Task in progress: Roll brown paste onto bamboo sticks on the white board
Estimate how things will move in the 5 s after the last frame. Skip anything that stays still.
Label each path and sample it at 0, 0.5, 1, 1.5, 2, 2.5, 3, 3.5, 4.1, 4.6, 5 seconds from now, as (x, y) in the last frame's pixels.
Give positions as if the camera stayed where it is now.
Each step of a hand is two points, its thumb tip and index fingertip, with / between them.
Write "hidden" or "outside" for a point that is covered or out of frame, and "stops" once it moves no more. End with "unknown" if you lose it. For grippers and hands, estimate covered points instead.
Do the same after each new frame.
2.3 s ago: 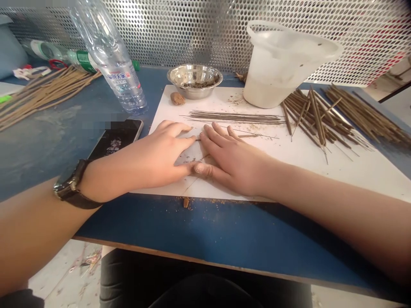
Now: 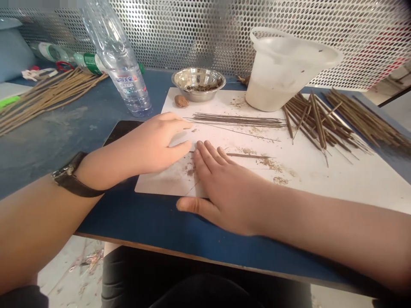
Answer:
paste-coated bamboo stick: (227, 155) (224, 149) (225, 150) (215, 141) (214, 140) (216, 144) (216, 149) (215, 146) (218, 151) (226, 163) (223, 156)
left hand: (190, 143)/(195, 130) (191, 144)/(196, 133) (190, 144)/(194, 133) (188, 143)/(196, 130) (188, 144)/(193, 140) (185, 145)/(191, 140) (189, 146)/(195, 133) (200, 163)/(209, 144) (213, 172)/(213, 143) (231, 229)/(222, 171) (228, 206)/(214, 158)
right hand: (167, 205)/(190, 153) (168, 208)/(185, 152) (169, 208)/(186, 153) (184, 163)/(195, 128) (182, 174)/(201, 137) (184, 184)/(202, 143) (199, 192)/(210, 145) (207, 185)/(213, 144) (226, 181)/(224, 142) (227, 219)/(226, 162) (219, 198)/(224, 153)

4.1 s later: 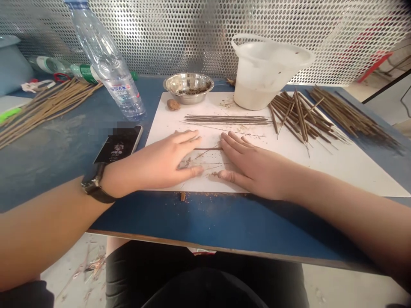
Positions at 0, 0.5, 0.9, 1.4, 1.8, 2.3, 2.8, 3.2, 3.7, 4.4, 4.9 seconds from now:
paste-coated bamboo stick: (209, 149) (216, 159) (214, 154) (214, 153) (214, 149) (215, 155) (216, 155) (217, 150) (216, 150) (217, 150) (223, 151)
left hand: (205, 169)/(205, 142) (221, 219)/(214, 168) (220, 199)/(207, 157) (224, 207)/(209, 156) (224, 192)/(208, 147) (225, 209)/(209, 158) (228, 213)/(210, 158) unknown
right hand: (216, 176)/(215, 141) (217, 209)/(217, 160) (210, 191)/(216, 151) (212, 188)/(217, 148) (208, 173)/(217, 140) (217, 195)/(219, 153) (219, 198)/(221, 154) (217, 178)/(221, 144) (224, 179)/(221, 146) (230, 181)/(226, 146) (238, 182)/(232, 147)

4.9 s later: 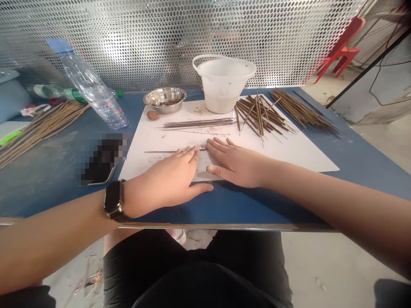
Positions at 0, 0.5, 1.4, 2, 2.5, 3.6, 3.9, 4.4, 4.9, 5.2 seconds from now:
paste-coated bamboo stick: (194, 151) (197, 151) (189, 153) (189, 155) (190, 159) (184, 156) (185, 146) (183, 150) (184, 152) (188, 154)
left hand: (211, 186)/(199, 150) (210, 188)/(200, 152) (188, 136)/(188, 133) (172, 114)/(170, 125) (169, 110)/(171, 122) (154, 91)/(163, 115) (147, 86)/(161, 113) (145, 85)/(160, 112) (171, 113)/(169, 127) (195, 166)/(195, 153)
right hand: (203, 174)/(205, 147) (211, 179)/(209, 148) (188, 141)/(197, 129) (182, 147)/(187, 125) (185, 151)/(186, 128) (158, 150)/(163, 128) (161, 131)/(166, 116) (151, 139)/(163, 122) (176, 135)/(183, 139) (176, 180)/(189, 148)

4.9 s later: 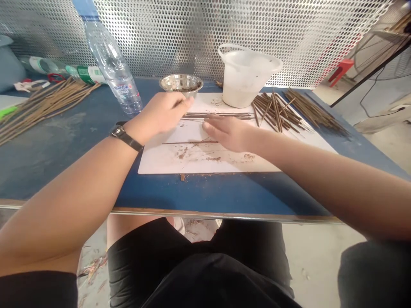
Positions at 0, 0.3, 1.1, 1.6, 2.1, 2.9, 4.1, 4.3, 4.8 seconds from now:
paste-coated bamboo stick: (202, 142) (208, 144) (212, 157) (213, 162) (204, 162) (211, 145) (211, 134) (209, 133) (209, 123)
left hand: (197, 99)/(190, 115) (218, 156)/(212, 145) (224, 197)/(209, 158) (219, 195)/(209, 157) (219, 133)/(217, 128) (223, 136)/(221, 144) (216, 130)/(214, 128) (216, 130)/(213, 127) (221, 121)/(209, 123)
right hand: (201, 124)/(200, 129) (201, 169)/(206, 139) (223, 182)/(220, 146) (242, 169)/(235, 144) (250, 158)/(242, 163) (244, 106)/(248, 110) (236, 136)/(231, 136) (232, 141)/(228, 143) (215, 148)/(220, 155)

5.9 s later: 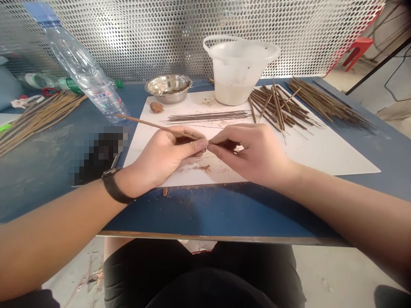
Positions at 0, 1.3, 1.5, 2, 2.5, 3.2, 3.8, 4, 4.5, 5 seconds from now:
paste-coated bamboo stick: (180, 134) (179, 137) (181, 138) (183, 137) (187, 134) (193, 134) (199, 135) (202, 133) (202, 133) (204, 138)
left hand: (215, 142)/(204, 143) (218, 141)/(205, 145) (218, 143)/(207, 146) (211, 134)/(200, 140) (208, 133)/(197, 136) (207, 132)/(198, 136) (203, 133)/(199, 138) (203, 130)/(199, 137) (200, 127)/(195, 134) (206, 131)/(201, 137)
right hand: (211, 146)/(210, 153) (215, 143)/(215, 154) (214, 146)/(211, 149) (216, 145)/(212, 148) (221, 139)/(218, 146) (217, 144)/(221, 147) (215, 142)/(220, 151) (219, 140)/(223, 150) (217, 142)/(226, 151) (212, 142)/(222, 153)

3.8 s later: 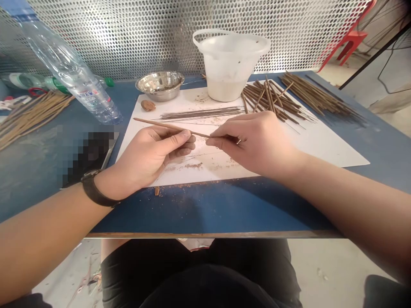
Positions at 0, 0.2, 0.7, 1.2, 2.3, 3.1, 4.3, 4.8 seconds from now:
paste-coated bamboo stick: (189, 133) (193, 131) (192, 131) (194, 135) (198, 139) (201, 138) (200, 141) (202, 144)
left hand: (193, 131)/(189, 136) (192, 127)/(189, 135) (190, 125)/(186, 132) (196, 129)/(192, 135) (201, 136)/(198, 138) (200, 130)/(193, 135) (206, 138)/(197, 141) (202, 148)/(197, 150)
right hand: (206, 140)/(212, 148) (210, 137)/(215, 148) (208, 139)/(218, 149) (203, 139)/(215, 151) (204, 139)/(207, 151) (207, 138)/(212, 150) (205, 145)/(202, 151) (209, 145)/(208, 154)

